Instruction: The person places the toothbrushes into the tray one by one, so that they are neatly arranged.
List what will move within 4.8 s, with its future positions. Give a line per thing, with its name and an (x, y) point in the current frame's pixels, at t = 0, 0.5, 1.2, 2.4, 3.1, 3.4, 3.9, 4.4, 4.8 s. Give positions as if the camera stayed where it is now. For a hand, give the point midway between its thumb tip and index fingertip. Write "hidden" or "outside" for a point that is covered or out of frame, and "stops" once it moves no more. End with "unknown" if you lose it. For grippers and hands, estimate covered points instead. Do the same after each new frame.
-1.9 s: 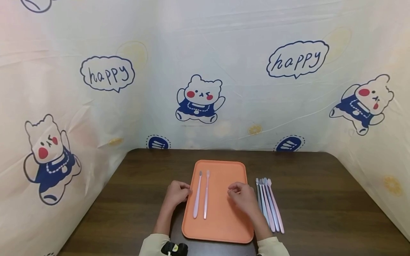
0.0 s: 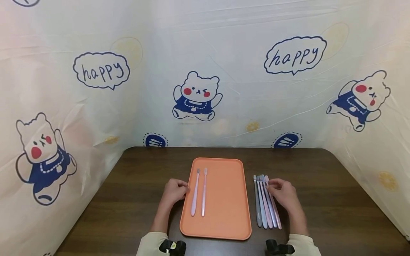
pink toothbrush: (274, 203) (274, 203) (274, 201) (277, 198) (274, 192) (269, 190) (262, 186) (256, 185) (253, 184)
right hand: (263, 186) (268, 192) (269, 203) (271, 201) (269, 194) (265, 192) (257, 188) (250, 187) (246, 186)

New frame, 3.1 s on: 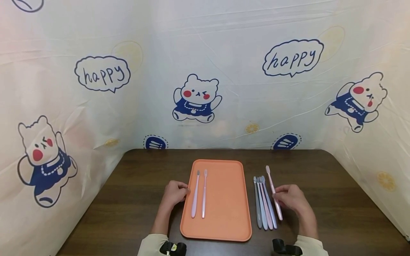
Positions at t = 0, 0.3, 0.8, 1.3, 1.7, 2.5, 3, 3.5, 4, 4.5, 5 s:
pink toothbrush: (274, 193) (269, 191) (262, 187) (256, 186) (253, 185) (245, 186) (241, 187) (238, 187) (234, 187) (230, 188) (225, 189)
right hand: (269, 195) (265, 193) (257, 189) (250, 188) (246, 187) (239, 189) (235, 189) (233, 189) (229, 189) (225, 189) (220, 191)

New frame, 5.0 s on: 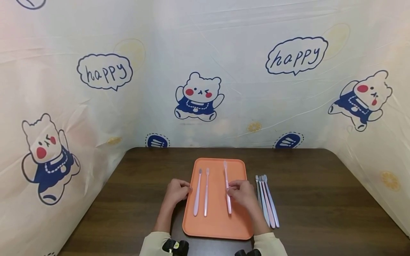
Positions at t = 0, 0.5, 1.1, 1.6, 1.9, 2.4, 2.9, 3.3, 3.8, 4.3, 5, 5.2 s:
pink toothbrush: (227, 188) (222, 189) (219, 190) (217, 191) stops
right hand: (222, 189) (216, 190) (212, 192) (210, 192) (208, 193) (208, 193) (211, 189) (217, 189) (222, 188) (230, 189) (244, 186) (248, 186)

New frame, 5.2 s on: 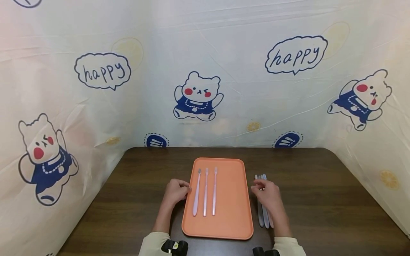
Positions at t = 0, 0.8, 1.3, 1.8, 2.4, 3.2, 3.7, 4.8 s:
light blue toothbrush: (271, 201) (271, 201) (271, 201) (272, 201) (273, 201) (274, 200) (274, 198) (268, 193)
right hand: (248, 186) (263, 189) (265, 195) (267, 197) (267, 201) (267, 201) (268, 198) (263, 193)

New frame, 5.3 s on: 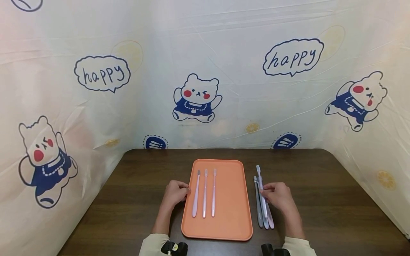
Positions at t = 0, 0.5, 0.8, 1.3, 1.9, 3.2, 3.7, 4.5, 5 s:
light blue toothbrush: (262, 191) (259, 190) (255, 189) (253, 188) (249, 188) (238, 190) (232, 192) (226, 191) (225, 192)
right hand: (257, 192) (252, 191) (250, 190) (247, 188) (243, 187) (233, 189) (226, 191) (219, 190) (217, 192)

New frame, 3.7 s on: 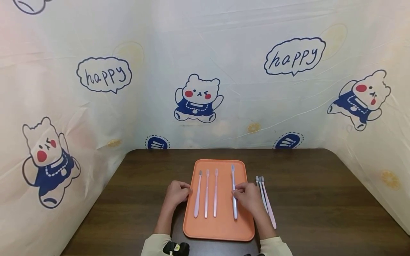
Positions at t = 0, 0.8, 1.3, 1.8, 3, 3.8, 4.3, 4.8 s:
light blue toothbrush: (234, 192) (228, 192) (227, 193) stops
right hand: (228, 191) (221, 191) (219, 192) (217, 193) (221, 191) (226, 190) (234, 188) (246, 186)

